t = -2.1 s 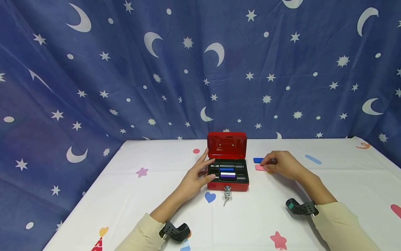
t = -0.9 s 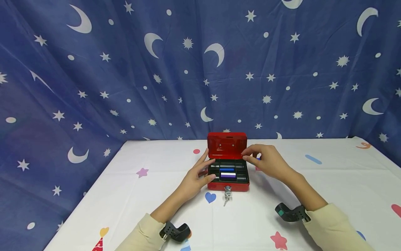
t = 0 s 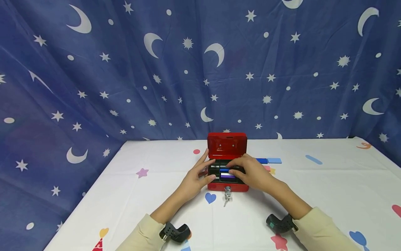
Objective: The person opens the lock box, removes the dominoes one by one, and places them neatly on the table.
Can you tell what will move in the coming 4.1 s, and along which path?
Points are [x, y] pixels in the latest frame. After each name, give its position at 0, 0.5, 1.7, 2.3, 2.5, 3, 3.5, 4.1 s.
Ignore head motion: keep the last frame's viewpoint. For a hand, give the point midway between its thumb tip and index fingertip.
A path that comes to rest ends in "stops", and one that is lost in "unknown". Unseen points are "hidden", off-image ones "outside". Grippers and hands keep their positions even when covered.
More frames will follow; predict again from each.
dark blue domino: [225, 170] [224, 171] [229, 167] [247, 156] [252, 154] [262, 157] [272, 160] [278, 164]
right hand: [227, 171] [227, 172] [229, 166] [248, 154] [254, 153] [264, 156] [273, 160] [279, 164]

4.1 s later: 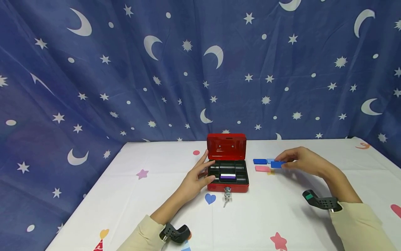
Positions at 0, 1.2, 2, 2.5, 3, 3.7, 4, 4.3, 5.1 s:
right hand: [278, 165] [277, 169] [274, 159] [257, 153] [239, 165] [229, 175] [227, 175] [226, 177] [227, 179]

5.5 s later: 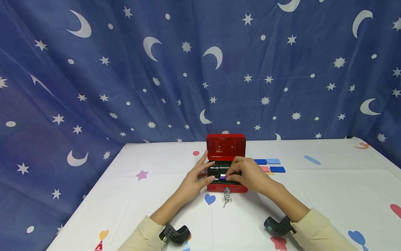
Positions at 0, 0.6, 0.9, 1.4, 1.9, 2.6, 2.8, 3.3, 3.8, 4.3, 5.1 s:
purple domino: [224, 178] [225, 177] [229, 172] [230, 171] [232, 166] [258, 167] [262, 171] [264, 178] stops
right hand: [226, 179] [226, 177] [230, 172] [232, 172] [235, 167] [260, 168] [264, 172] [265, 178] stops

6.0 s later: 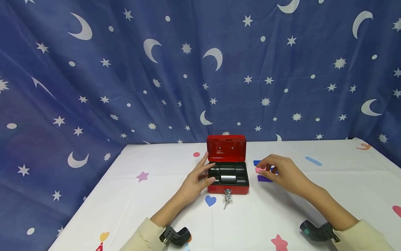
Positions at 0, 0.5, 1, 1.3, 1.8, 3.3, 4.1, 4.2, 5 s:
right hand: [257, 172] [244, 170] [230, 173] [228, 177] stops

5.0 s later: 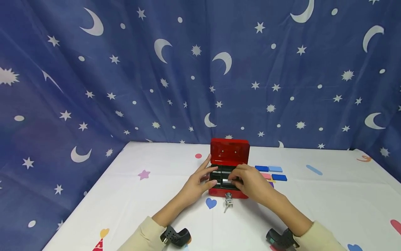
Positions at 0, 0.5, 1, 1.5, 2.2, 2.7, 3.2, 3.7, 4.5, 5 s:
white domino: [226, 181] [226, 180] [227, 181] [226, 181] [227, 183] [228, 183] [227, 183] [230, 177] [259, 173] [277, 178]
right hand: [230, 183] [230, 183] [231, 183] [230, 184] [232, 184] [231, 184] [230, 183] [233, 177] [261, 173] [279, 177]

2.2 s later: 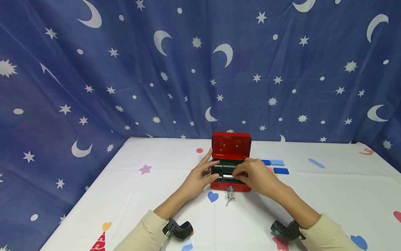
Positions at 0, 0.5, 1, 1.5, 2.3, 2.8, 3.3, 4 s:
white domino: [229, 176] [230, 177] [228, 177] [232, 171] [261, 166] [279, 172] [285, 176] [285, 178]
right hand: [234, 178] [232, 178] [231, 177] [235, 171] [263, 167] [281, 170] [286, 174] [286, 178]

